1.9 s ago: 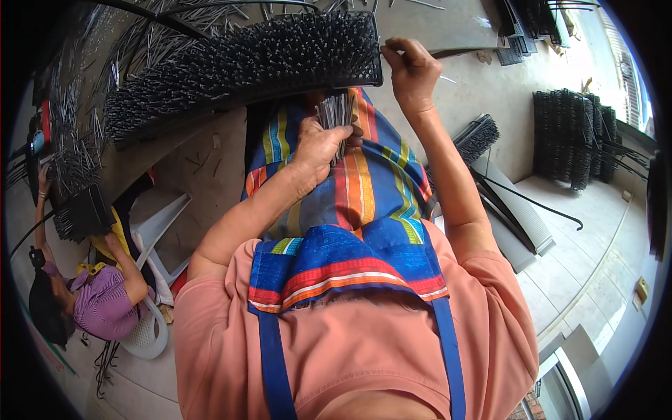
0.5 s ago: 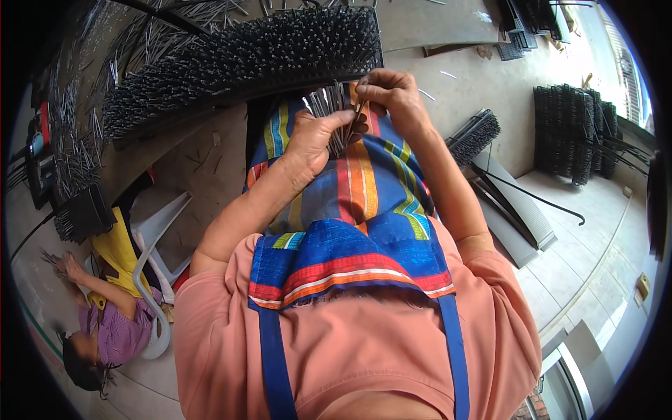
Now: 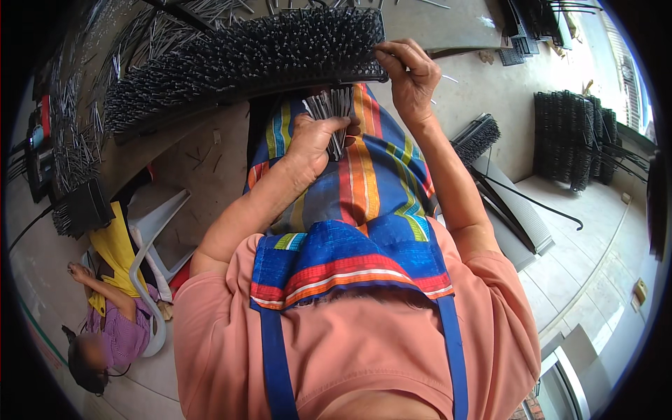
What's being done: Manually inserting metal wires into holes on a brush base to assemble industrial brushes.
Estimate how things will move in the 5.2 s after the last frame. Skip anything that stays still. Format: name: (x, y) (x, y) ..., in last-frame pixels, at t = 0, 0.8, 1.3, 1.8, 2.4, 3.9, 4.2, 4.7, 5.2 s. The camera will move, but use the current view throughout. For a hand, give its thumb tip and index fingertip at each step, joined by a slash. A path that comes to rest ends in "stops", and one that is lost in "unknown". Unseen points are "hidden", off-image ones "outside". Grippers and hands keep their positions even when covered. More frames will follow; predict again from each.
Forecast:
bundle of thin metal pins: (332, 110) (329, 109) (333, 110) (334, 108) (334, 110) (335, 111) (335, 110) (319, 114) (318, 111)
right hand: (381, 53)/(380, 47) (366, 55)/(363, 46) (358, 93)/(360, 88) (358, 94)/(358, 95) (390, 52)/(392, 49) (390, 56)/(391, 49) (362, 94)/(364, 91) (361, 53)/(364, 49) (350, 65)/(355, 58)

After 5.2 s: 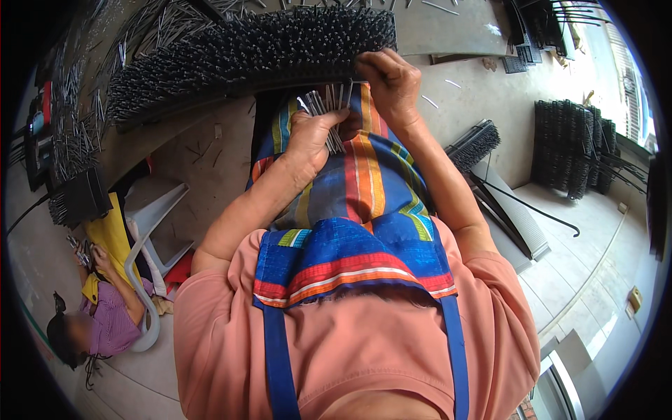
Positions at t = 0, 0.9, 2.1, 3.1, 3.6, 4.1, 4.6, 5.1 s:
bundle of thin metal pins: (327, 108) (332, 108) (327, 111) (339, 109) (342, 109) outside hidden hidden
single thin metal pin: hidden hidden (368, 102) (380, 73) (408, 61) hidden hidden hidden
left hand: (348, 112)/(348, 102) (349, 115)/(351, 107) (350, 109)/(355, 107) (355, 110)/(361, 108) (359, 113)/(367, 115) outside outside (231, 108)/(230, 100)
right hand: (362, 64)/(366, 58) (379, 64)/(380, 58) (383, 83)/(382, 83) (389, 73)/(392, 66) (420, 56)/(421, 56) (395, 69)/(402, 64) (401, 93)/(407, 90) outside

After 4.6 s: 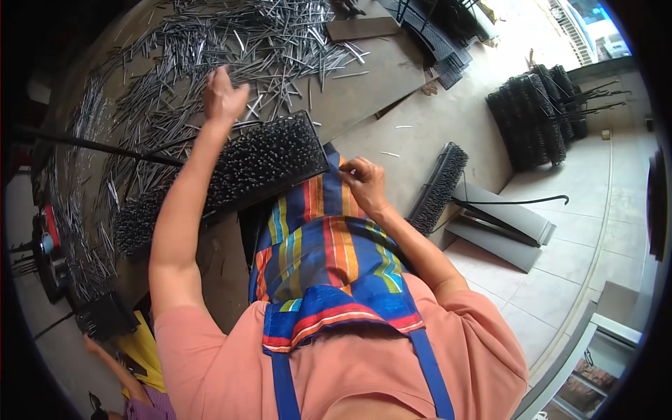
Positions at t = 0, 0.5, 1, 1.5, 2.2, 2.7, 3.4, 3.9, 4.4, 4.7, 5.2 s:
black hooked rack filled with metal pins: (226, 176) (226, 176) (222, 188) (294, 186) (418, 201) (413, 200) (415, 159) (417, 157) (428, 152) stops
left hand: (241, 83)/(228, 67) (216, 228)/(213, 222) (194, 227)/(198, 222) (270, 228)/(275, 215) (418, 212)/(415, 212) (401, 117)/(417, 97) (387, 115)/(400, 102) (386, 116)/(397, 104) (391, 115)/(403, 103) (386, 116)/(398, 101) (403, 109)/(410, 93)
right hand: (343, 173)/(346, 169) (216, 136)/(210, 110) (141, 167)/(161, 152) (298, 123)/(322, 128) (489, 227)/(472, 240) (451, 216)/(443, 228) (443, 161)/(436, 168) (443, 160)/(436, 165) (428, 165)/(423, 172) (415, 115)/(410, 120) (442, 70)/(438, 78)

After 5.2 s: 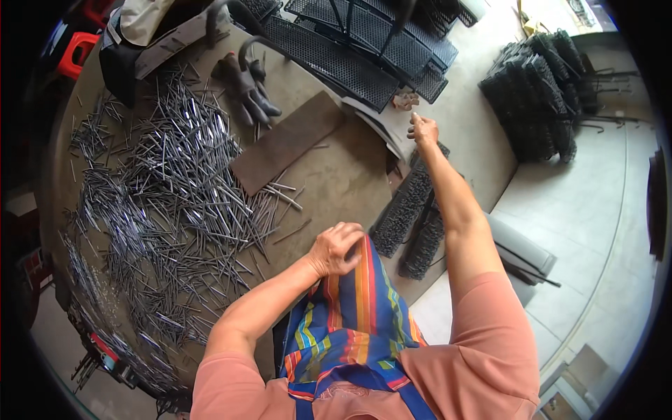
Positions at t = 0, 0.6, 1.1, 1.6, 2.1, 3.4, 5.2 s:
empty black perforated rack with hook: (404, 47) (379, 12) (338, 30) (349, 26) (387, 46) (289, 337) (270, 335)
left hand: (358, 256)/(364, 234) (353, 192)/(355, 172) (354, 205)/(350, 177) (365, 203)/(362, 172) (364, 200)/(361, 171) (242, 355)/(234, 344) (221, 345)/(221, 341)
right hand: (413, 112)/(410, 121) (357, 19)/(364, 31) (329, 23)/(323, 35) (341, 33)/(337, 34) (399, 45)/(402, 50) (313, 337)/(307, 333) (284, 161)/(284, 146)

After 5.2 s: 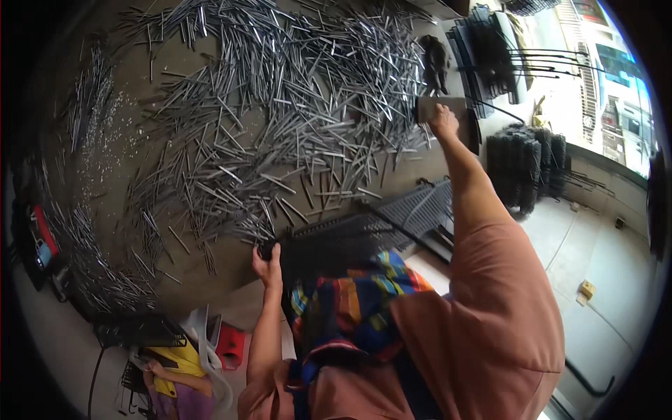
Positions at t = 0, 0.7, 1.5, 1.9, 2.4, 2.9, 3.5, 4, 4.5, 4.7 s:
empty black perforated rack with hook: (368, 233) (366, 227) (358, 229) (352, 232) stops
flat brown rectangular board: (441, 109) (455, 106) (330, 42) (338, 36) outside (330, 14) (301, 52) (240, 49) (266, 80) (233, 122)
left hand: (280, 242)/(268, 241) (281, 255)/(267, 251) (292, 259)/(268, 244) (298, 260)/(275, 243) (254, 240)/(250, 216) (193, 5)/(172, 0) (257, 111)/(244, 97) (205, 219)/(181, 225) (261, 166)/(233, 159) (262, 188)/(232, 173)
right hand: (435, 118)/(437, 110) (447, 78)/(451, 76) (345, 51)/(338, 38) (347, 39)/(346, 32) outside outside (292, 65)/(277, 63) (206, 65)/(197, 62) (267, 103)/(263, 104) (249, 121)/(233, 116)

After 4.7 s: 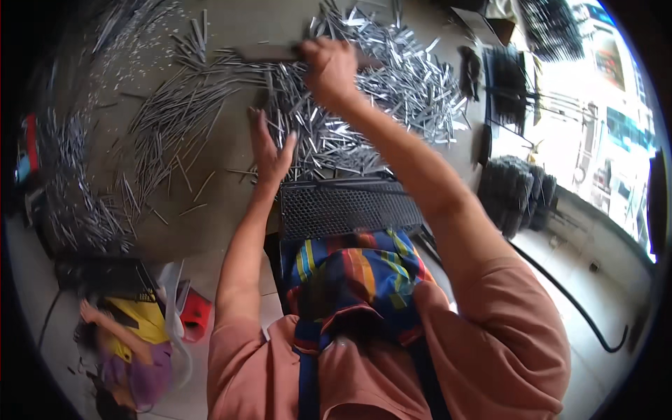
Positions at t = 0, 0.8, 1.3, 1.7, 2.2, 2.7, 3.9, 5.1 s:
empty black perforated rack with hook: (357, 208) (379, 204) (377, 205) (379, 200) (375, 181) (383, 186) (411, 195) (416, 205)
flat brown rectangular board: (304, 55) (501, 160) (463, 130) (451, 129) stops
left hand: (297, 135)/(267, 113) (313, 206)/(310, 177) (313, 205)/(309, 176) (308, 199)/(287, 181) (284, 188)/(256, 177) (277, 192)/(255, 181) (452, 195)/(449, 195) (438, 221)/(436, 218)
right hand: (316, 60)/(301, 51) (502, 171)/(502, 167) (465, 126)/(466, 121) (469, 137)/(482, 132) (465, 183)/(450, 176) (453, 190)/(449, 183) (452, 189)/(445, 184) (432, 232)/(427, 232)

